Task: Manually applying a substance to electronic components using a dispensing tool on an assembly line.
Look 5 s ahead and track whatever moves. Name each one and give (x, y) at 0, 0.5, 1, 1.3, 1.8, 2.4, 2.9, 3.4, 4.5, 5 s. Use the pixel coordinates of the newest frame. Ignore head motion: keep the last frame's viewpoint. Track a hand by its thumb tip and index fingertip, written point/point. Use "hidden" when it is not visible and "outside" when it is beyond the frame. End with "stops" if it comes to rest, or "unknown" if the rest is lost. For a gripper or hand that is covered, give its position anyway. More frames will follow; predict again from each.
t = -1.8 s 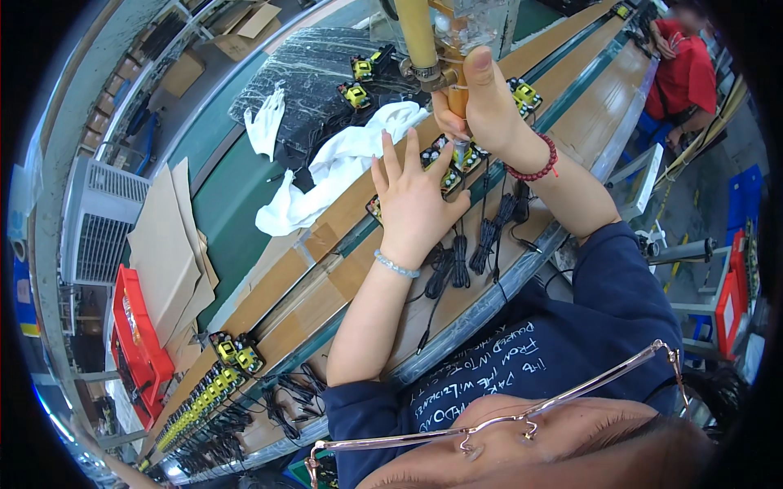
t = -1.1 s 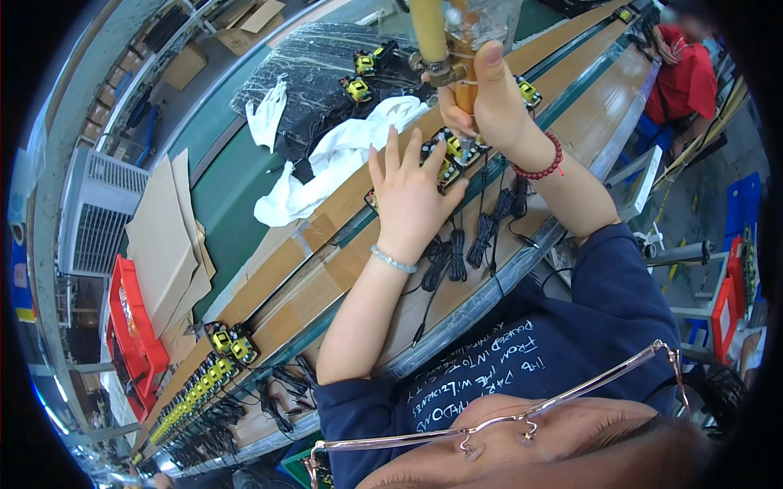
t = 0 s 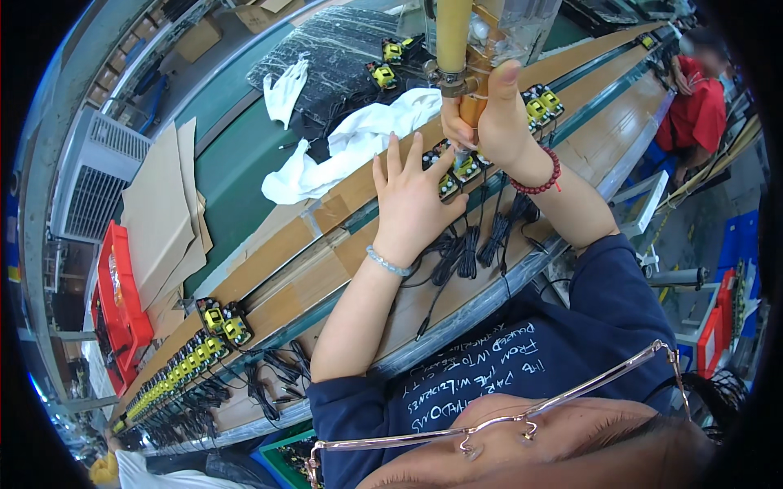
glue dispensing gun with yellow hose: (473, 73) (481, 37) (452, 33) (451, 35) (447, 38) (457, 38) (453, 37) (494, 13) (474, 26) (491, 16)
row of yellow circuit boards with black cables: (469, 165) (469, 165) (469, 165) (469, 165) (469, 165) (469, 165) (488, 141) (514, 122) (511, 122) (518, 121)
left hand: (457, 199)/(453, 150) (461, 194)/(453, 147) (463, 195)/(458, 147) (463, 194)/(459, 145) (461, 196)/(459, 145) (453, 195)/(437, 149) (444, 237)/(399, 191) (477, 194)/(447, 139) (484, 210)/(469, 158) (483, 209)/(470, 156)
right hand: (514, 65)/(451, 111) (527, 19)/(440, 63) (484, 17)/(430, 57) (487, 20)/(436, 61) (482, 17)/(426, 68) (482, 15)/(443, 62) (487, 21)/(437, 71) (532, 4)/(448, 28) (500, 16)/(461, 62) (513, 3)/(471, 46)

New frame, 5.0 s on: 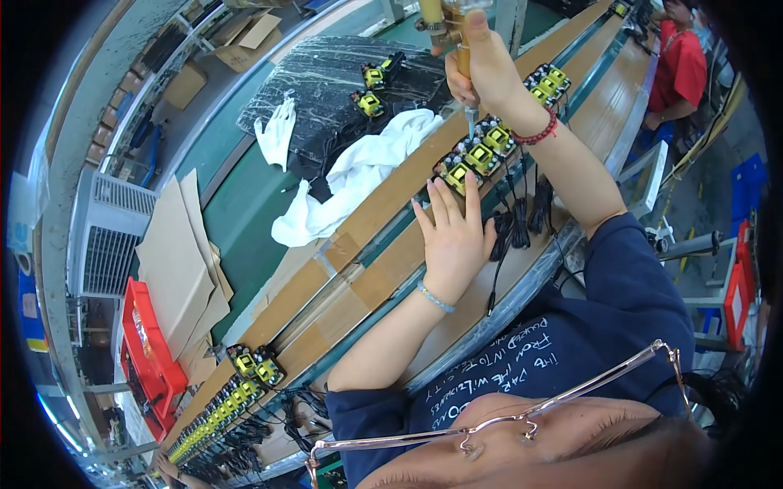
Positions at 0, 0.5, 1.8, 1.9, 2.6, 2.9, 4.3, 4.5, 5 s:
glue dispensing gun with yellow hose: (460, 29) (462, 34) (486, 83) (488, 83) (470, 105) (469, 103) (423, 63) (425, 58) (430, 52)
left hand: (489, 222)/(467, 173) (494, 186)/(463, 150) (485, 191)/(469, 152) (484, 190)/(468, 152) (469, 214)/(454, 173) (465, 216)/(454, 170) (446, 204)/(412, 154) (446, 204)/(414, 154) (451, 206)/(423, 158)
right hand: (479, 12)/(447, 64) (489, 11)/(445, 72) (511, 65)/(473, 111) (514, 63)/(473, 111) (515, 98)/(428, 136) (511, 87)/(429, 131) (454, 38)/(414, 85) (457, 35)/(418, 82) (461, 24)/(400, 69)

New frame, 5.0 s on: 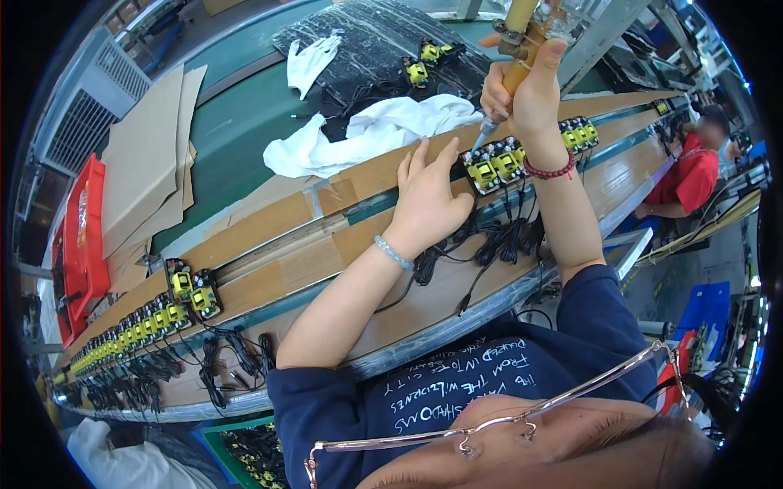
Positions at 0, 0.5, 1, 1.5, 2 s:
glue dispensing gun with yellow hose: (526, 51) (528, 59) (468, 40) (308, 42) (320, 40)
row of yellow circuit boards with black cables: (531, 153) (531, 153) (531, 153) (607, 131) (676, 121)
left hand: (459, 196)/(452, 140) (462, 197)/(462, 140) (418, 166)/(422, 126) (357, 142)/(342, 102) (375, 149)/(357, 102)
right hand: (570, 46)/(485, 52) (560, 58)/(498, 75) (446, 120)/(448, 71) (543, 142)/(552, 114) (560, 119)/(575, 109)

